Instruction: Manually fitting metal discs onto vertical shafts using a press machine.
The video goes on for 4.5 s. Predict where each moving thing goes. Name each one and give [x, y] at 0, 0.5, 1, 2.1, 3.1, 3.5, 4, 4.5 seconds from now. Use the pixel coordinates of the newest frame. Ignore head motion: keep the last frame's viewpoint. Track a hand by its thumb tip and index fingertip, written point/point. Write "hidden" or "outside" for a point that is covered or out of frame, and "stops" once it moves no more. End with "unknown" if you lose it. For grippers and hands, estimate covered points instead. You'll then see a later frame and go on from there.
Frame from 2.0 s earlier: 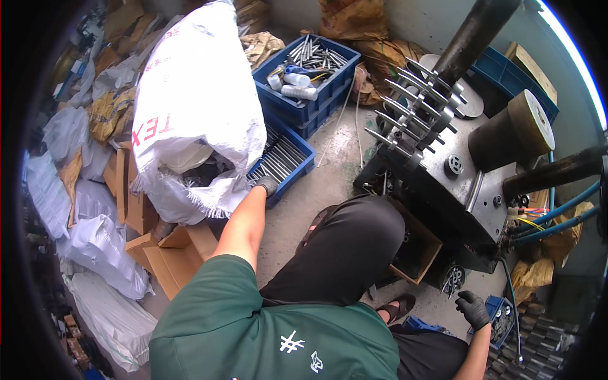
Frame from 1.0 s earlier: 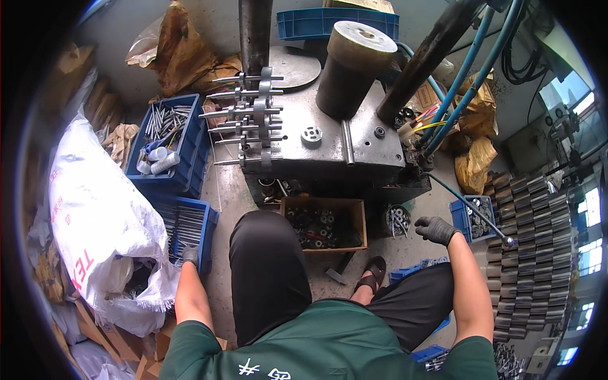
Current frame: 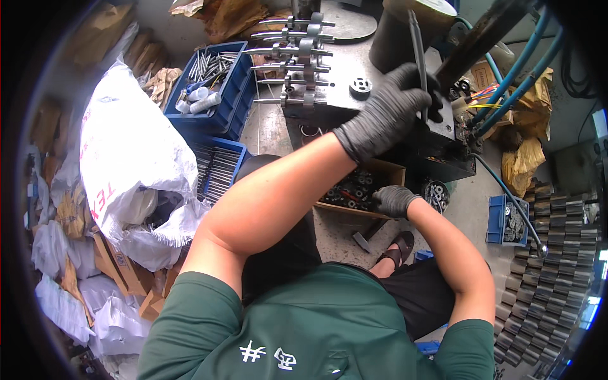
steel shaft: [419, 65] [436, 83] hidden hidden [448, 165] [451, 143] [384, 91] [383, 61]
small metal ring: hidden hidden hidden hidden [463, 148] [444, 144] hidden hidden
left hand: [430, 99]/[435, 84] [446, 119]/[446, 112] [445, 136]/[444, 126] [442, 176]/[448, 166] [434, 188]/[440, 176] [432, 171]/[435, 155] [383, 105]/[364, 91] [376, 90]/[373, 89]
right hand: [382, 206]/[377, 200] [367, 240]/[361, 230] [348, 215]/[334, 208] [462, 142]/[455, 128] [469, 147]/[458, 137] [452, 145]/[443, 129] [390, 94]/[390, 86] [366, 86]/[370, 82]

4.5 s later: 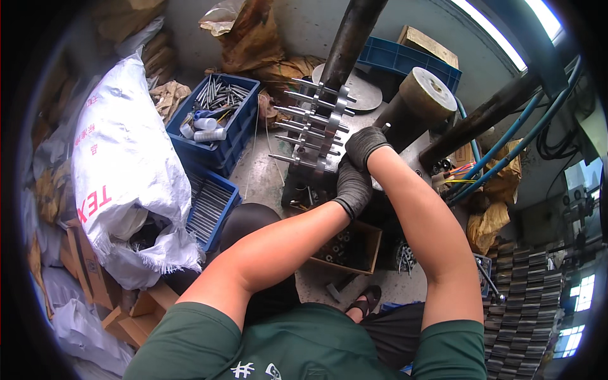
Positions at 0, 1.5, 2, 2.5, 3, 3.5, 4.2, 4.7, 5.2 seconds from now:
steel shaft: [378, 136] [419, 203] [409, 199] [390, 223] [385, 217] [386, 210] [375, 213] [397, 166] [426, 56]
metal disc with holes: hidden [430, 174] [419, 171] [463, 122] [457, 92] [434, 82] stops
steel sleeve tube: [387, 174] [387, 174] [387, 174] [387, 174] [387, 174] [387, 176] [381, 174] [406, 115] [402, 3]
press lever with ball knob: [483, 273] [483, 273] [483, 273] [483, 273] [483, 273] [483, 273] [495, 262] [550, 283] [542, 258]
small metal ring: hidden hidden hidden [391, 217] [386, 209] [387, 199] [376, 198] [403, 124] [424, 40]
left hand: [366, 160]/[363, 157] [411, 222]/[411, 208] [406, 227]/[409, 213] [390, 252]/[392, 247] [389, 240]/[389, 243] [391, 220]/[388, 218] [380, 216]/[380, 201] [395, 170]/[410, 142] [427, 52]/[430, 39]
right hand: [360, 157]/[362, 152] [430, 179]/[429, 171] [419, 174]/[419, 165] [450, 122]/[461, 111] [455, 94]/[462, 91] [430, 83]/[440, 79] [487, 272]/[489, 262] [520, 229]/[527, 219] [521, 184]/[522, 190]

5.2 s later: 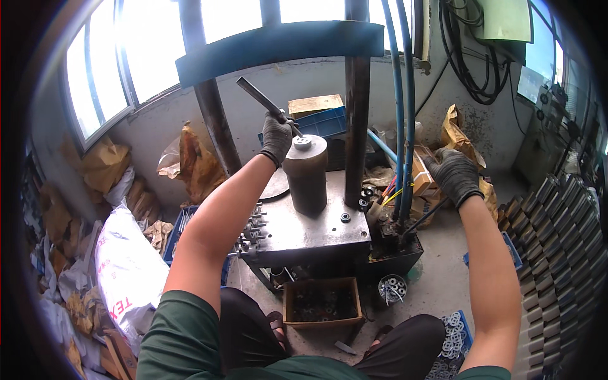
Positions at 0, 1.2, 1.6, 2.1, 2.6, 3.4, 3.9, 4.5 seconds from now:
steel shaft: [291, 125] [302, 125] [303, 123] [302, 121] [302, 123] [300, 130] [300, 135] hidden
steel sleeve tube: [258, 96] [297, 86] [298, 84] [298, 82] [299, 84] [296, 88] [295, 90] [298, 93]
press lever with ball knob: [426, 215] [420, 267] [419, 267] [418, 266] [418, 267] [421, 232] [419, 268] [419, 261]
small metal ring: [281, 115] [300, 115] [302, 113] [301, 111] [302, 114] hidden hidden hidden
left hand: [289, 122]/[284, 111] [307, 123]/[308, 124] [307, 123]/[307, 123] [307, 122]/[307, 123] [306, 122]/[308, 124] [299, 117]/[302, 120] [294, 116]/[300, 120] [299, 117]/[304, 125]
right hand: [428, 156]/[441, 159] [429, 312]/[434, 309] [427, 311]/[434, 313] [427, 309]/[435, 311] [427, 308]/[434, 310] [442, 203]/[446, 198] [429, 315]/[432, 312] [435, 303]/[433, 294]

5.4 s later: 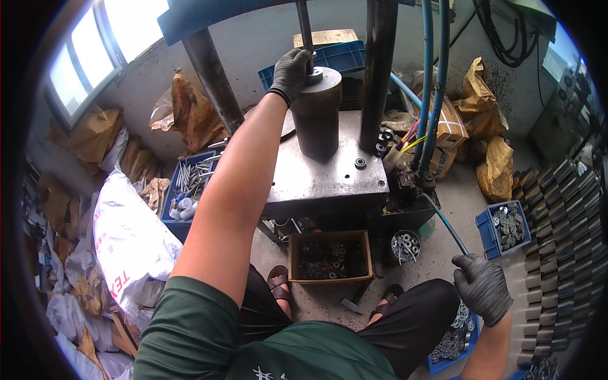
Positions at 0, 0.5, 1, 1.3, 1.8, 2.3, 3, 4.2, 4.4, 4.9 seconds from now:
steel shaft: hidden hidden hidden hidden hidden [335, 224] [347, 218] [233, 197] stops
metal disc with holes: [313, 76] [313, 76] [313, 76] [309, 74] [329, 225] [334, 224] [360, 239] [246, 196] [250, 193] [244, 196]
steel sleeve tube: [305, 25] [305, 27] [305, 23] [300, 32] [316, 155] [319, 178] stops
press lever with ball knob: [445, 221] [453, 204] [454, 168] [452, 161] [459, 169] [445, 208] [463, 217] stops
left hand: [308, 52]/[313, 59] [309, 52]/[314, 55] [315, 51]/[317, 51] [312, 59]/[310, 52] [325, 186]/[333, 186] [334, 194]/[336, 201] [357, 240]/[359, 220] [230, 190]/[236, 191] [230, 191]/[234, 191] [236, 201]/[232, 197]
right hand: [460, 271]/[458, 261] [488, 197]/[486, 182] [462, 86]/[476, 97] [459, 90]/[464, 94] [470, 108]/[481, 114] [461, 227]/[465, 217] [375, 236]/[356, 228] [363, 235]/[348, 236] [361, 234]/[347, 235] [358, 232]/[347, 229]

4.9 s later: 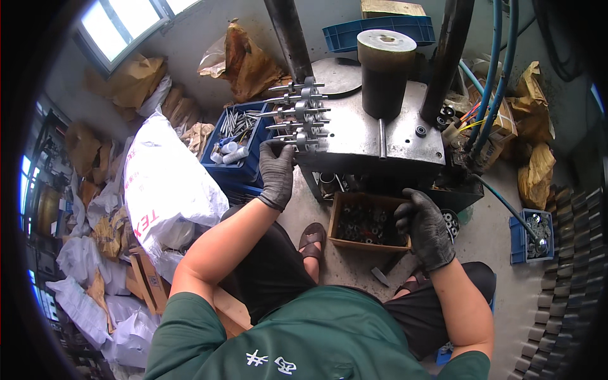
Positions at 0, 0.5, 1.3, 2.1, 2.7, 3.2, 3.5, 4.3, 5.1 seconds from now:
steel shaft: [293, 142] [299, 132] hidden hidden [299, 152] stops
left hand: [293, 146]/[289, 142] [310, 155]/[314, 151] [312, 150]/[315, 146] [256, 224]/[255, 219] [251, 235]/[248, 232] [247, 236]/[241, 233] [252, 237]/[246, 232] [245, 238]/[247, 236] [330, 87]/[331, 78]
right hand: [417, 194]/[404, 191] [418, 198]/[403, 196] [424, 195]/[407, 195] [445, 198]/[429, 194] [454, 238]/[451, 235] [460, 240]/[460, 235] [458, 241]/[460, 238] [452, 232]/[453, 229] [424, 241]/[425, 235]

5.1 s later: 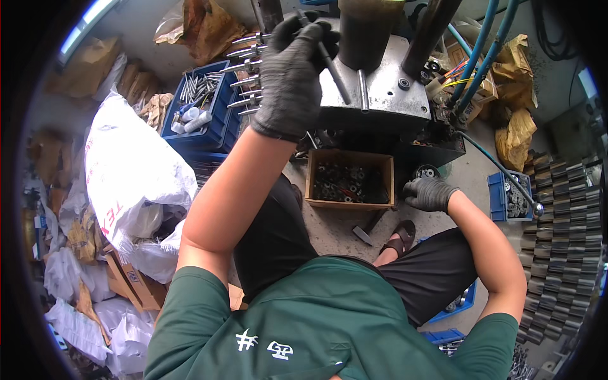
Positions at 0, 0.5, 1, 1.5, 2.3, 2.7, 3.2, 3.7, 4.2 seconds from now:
steel shaft: [325, 57] [358, 47] [361, 97] [365, 100] [414, 137] [414, 138] [399, 136] [402, 107] [424, 81]
left hand: [310, 29]/[310, 20] [355, 45]/[359, 43] [357, 69]/[363, 69] [366, 83]/[375, 83] [410, 153]/[412, 153] [411, 151]/[412, 148] [397, 139]/[394, 146] [382, 123]/[386, 125] [390, 154]/[393, 154]
right hand: [409, 199]/[409, 192] [348, 198]/[344, 194] [324, 192]/[319, 189] [329, 194]/[323, 190] [432, 127]/[429, 114] [431, 122]/[422, 117] [419, 107]/[405, 112] [416, 92]/[402, 95] [410, 79]/[408, 77]

